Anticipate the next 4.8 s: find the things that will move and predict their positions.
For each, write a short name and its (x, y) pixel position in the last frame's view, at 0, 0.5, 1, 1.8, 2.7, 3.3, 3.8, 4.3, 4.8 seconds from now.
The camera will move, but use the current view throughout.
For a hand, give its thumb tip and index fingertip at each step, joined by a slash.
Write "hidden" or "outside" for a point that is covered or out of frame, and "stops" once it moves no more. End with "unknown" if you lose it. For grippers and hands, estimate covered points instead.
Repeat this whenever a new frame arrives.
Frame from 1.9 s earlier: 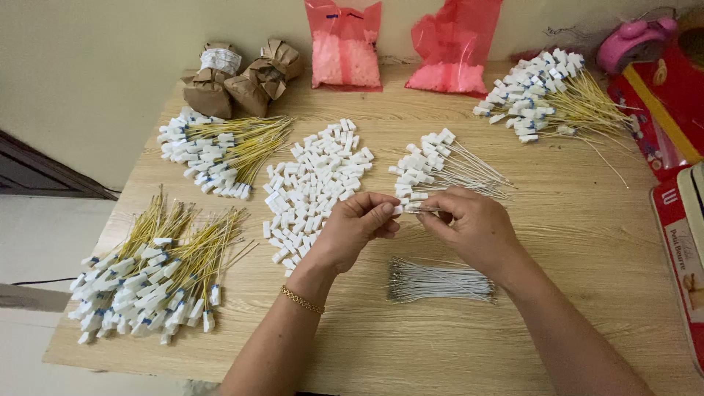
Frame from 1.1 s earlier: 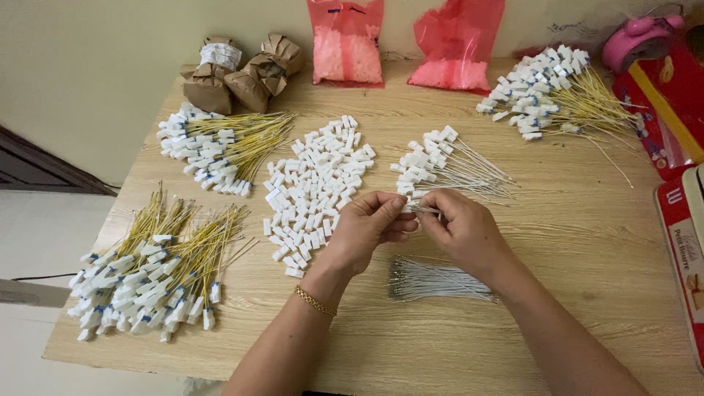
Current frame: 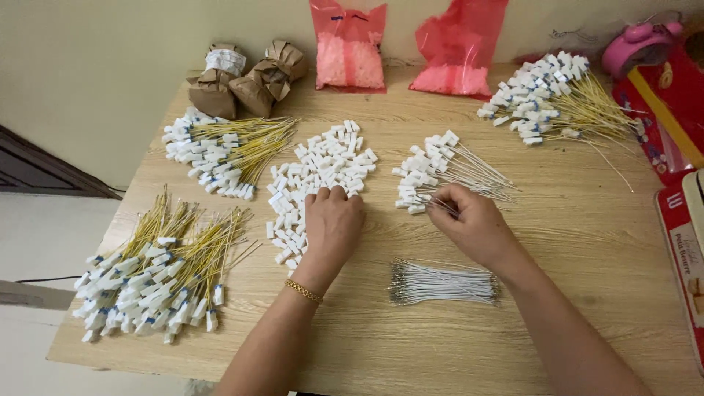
small bunch of white wires: (444, 205) (449, 209) (441, 212) (435, 210) (432, 216) (446, 184) (445, 211) (441, 198) (439, 210)
white plastic connector: hidden (397, 204) (403, 206) (404, 207) (407, 212) (418, 208) (398, 226) (396, 205) hidden
left hand: (359, 209)/(353, 207) (387, 200)/(393, 187) (389, 198)/(394, 186) (391, 204)/(396, 185) (397, 210)/(405, 200) (377, 152)/(373, 152) (383, 155)/(383, 148) (389, 199)/(391, 185) (409, 203)/(410, 200)
right hand: (431, 216)/(431, 206) (429, 214)/(427, 207) (423, 219)/(422, 213) (421, 215)/(420, 209) (416, 221)/(419, 217) (445, 193)/(435, 186) (430, 215)/(426, 212) (440, 210)/(432, 202) (432, 216)/(423, 215)

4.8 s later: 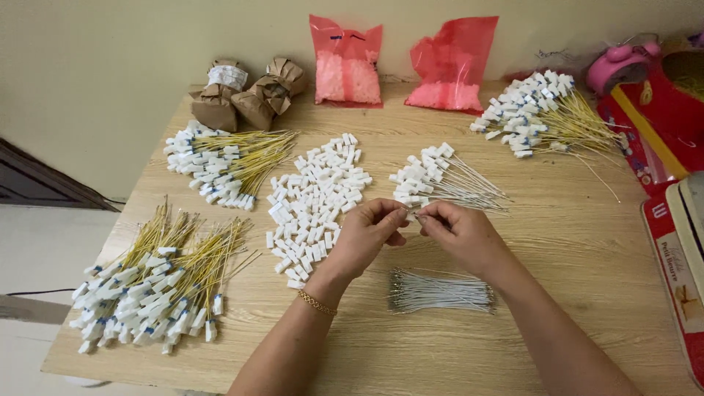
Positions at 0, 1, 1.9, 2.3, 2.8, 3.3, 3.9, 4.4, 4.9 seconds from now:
small bunch of white wires: (433, 219) (439, 219) (436, 219) (433, 222) (434, 204) (437, 207) (434, 217) (435, 220) (430, 223)
white plastic connector: (410, 217) (400, 214) (405, 215) (410, 218) (392, 213) stops
left hand: (404, 212)/(406, 209) (387, 203)/(397, 208) (391, 200)/(396, 212) (400, 204)/(399, 216) (349, 193)/(348, 186) (355, 210)/(356, 200) (377, 213)/(372, 204) (390, 199)/(390, 202) (389, 199)/(387, 211)
right hand: (427, 224)/(419, 223) (426, 224)/(422, 222) (421, 221)/(419, 223) (422, 226)/(422, 228) (441, 209)/(428, 204) (435, 210)/(427, 202) (424, 225)/(418, 221) (418, 222)/(421, 219) (414, 226)/(419, 224)

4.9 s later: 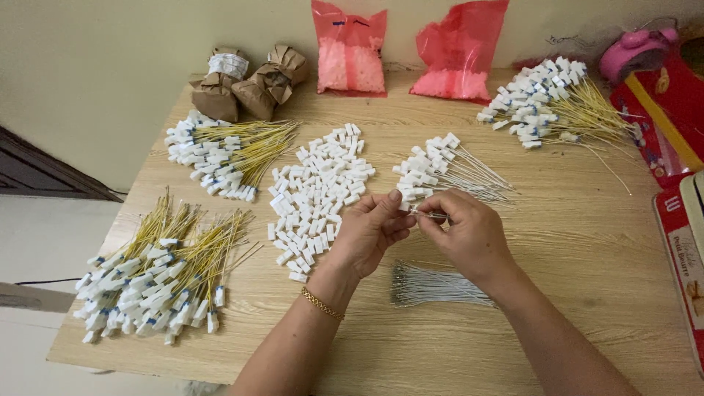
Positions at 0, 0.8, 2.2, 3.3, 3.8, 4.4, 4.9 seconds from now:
small bunch of white wires: (435, 216) (434, 214) (436, 200) (436, 213) (431, 213) (428, 210) (440, 210)
white plastic connector: (405, 206) (413, 211) (423, 208) hidden hidden hidden hidden
left hand: (393, 191)/(391, 203) (400, 191)/(395, 208) (353, 184)/(351, 174) (387, 212)/(382, 200) (402, 195)/(398, 196) (400, 194)/(396, 199) (401, 195)/(396, 202)
right hand: (419, 218)/(424, 217) (423, 213)/(427, 216) (438, 204)/(432, 202) (426, 218)/(423, 214) (425, 215)/(427, 217) (429, 215)/(430, 215) (430, 211)/(428, 207)

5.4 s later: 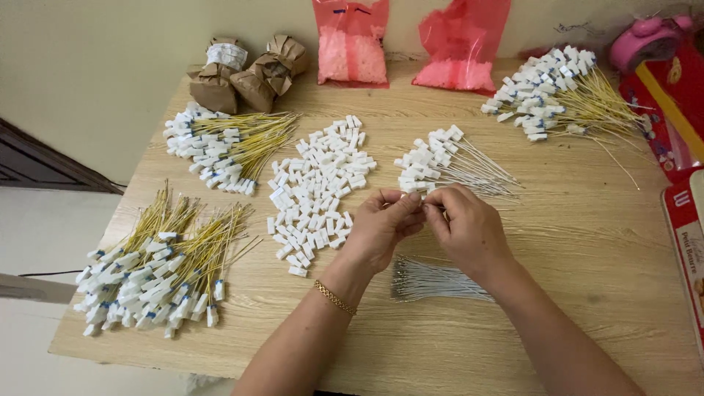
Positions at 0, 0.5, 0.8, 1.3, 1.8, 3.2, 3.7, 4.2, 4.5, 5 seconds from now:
thick bunch of white wires: hidden hidden hidden (427, 258) (428, 241) (457, 208) (450, 201) (438, 210) (441, 205) (428, 212)
white plastic connector: hidden hidden hidden hidden (377, 210) (396, 198) (404, 201) (405, 206) (400, 205) (400, 209)
left hand: (414, 193)/(402, 198) (367, 194)/(361, 179) (355, 232)/(348, 212) (361, 224)/(357, 208) (366, 223)/(367, 214) (394, 206)/(398, 186) (392, 199)/(400, 189) (401, 209)/(399, 194) (399, 211)/(395, 194) (400, 209)/(398, 201)
right hand: (428, 207)/(429, 207) (428, 208)/(425, 203) (420, 279)/(428, 254) (430, 270)/(443, 265) (431, 248)/(429, 251) (438, 205)/(436, 207) (430, 208)/(427, 209) (426, 219)/(431, 223) (429, 214)/(428, 213) (422, 220)/(422, 221)

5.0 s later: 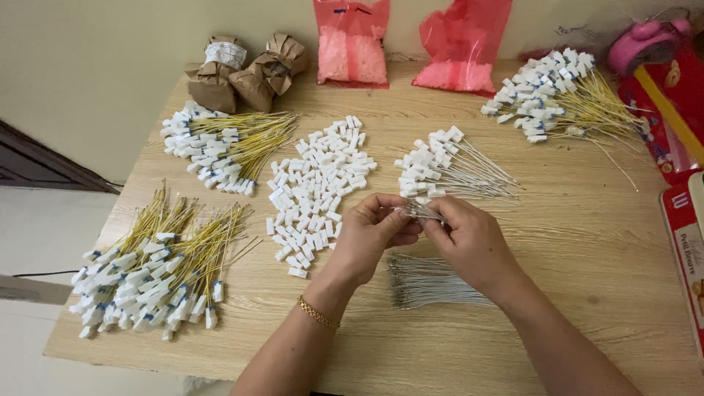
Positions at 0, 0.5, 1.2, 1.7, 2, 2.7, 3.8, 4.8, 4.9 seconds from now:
thick bunch of white wires: (431, 215) (439, 194) (445, 199) (442, 206) (441, 204) (451, 205) (439, 211) (443, 201) (442, 205)
white plastic connector: hidden hidden (386, 199) (413, 203) (414, 202) (407, 207) (413, 210) (404, 209) (404, 209)
left hand: (403, 211)/(401, 203) (390, 193)/(387, 172) (388, 210)/(392, 197) (405, 205)/(412, 207) (403, 204)/(412, 209) (390, 195)/(403, 201) (401, 195)/(401, 209) (366, 198)/(365, 199) (363, 201)/(362, 203)
right hand: (426, 223)/(425, 223) (434, 205)/(439, 206) (435, 206)/(434, 200) (429, 215)/(428, 218) (431, 207)/(427, 223) (428, 219)/(431, 214) (428, 219)/(429, 218) (441, 203)/(435, 200) (434, 216)/(431, 208)

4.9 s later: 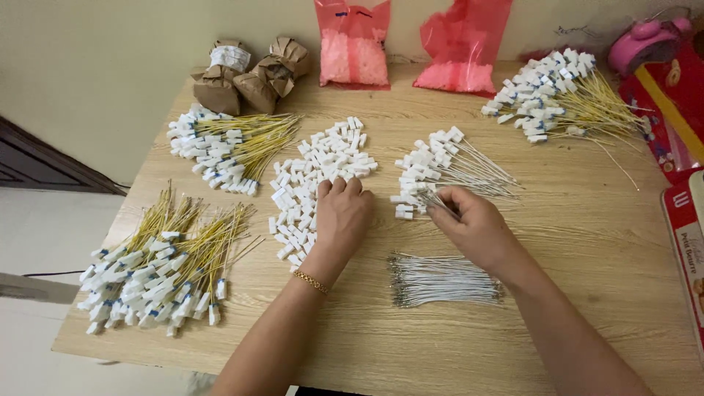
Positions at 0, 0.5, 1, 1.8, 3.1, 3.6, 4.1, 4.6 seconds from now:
left hand: (365, 200)/(364, 202) (387, 201)/(387, 186) (396, 197)/(400, 189) (404, 203)/(404, 196) (402, 205)/(402, 200) (355, 201)/(355, 195) (392, 200)/(404, 192) (387, 188)/(406, 190)
right hand: (434, 215)/(431, 206) (430, 220)/(428, 220) (433, 210)/(437, 219) (430, 216)/(432, 221) (429, 212)/(426, 218) (445, 200)/(441, 200) (431, 212)/(431, 205) (429, 216)/(432, 212)

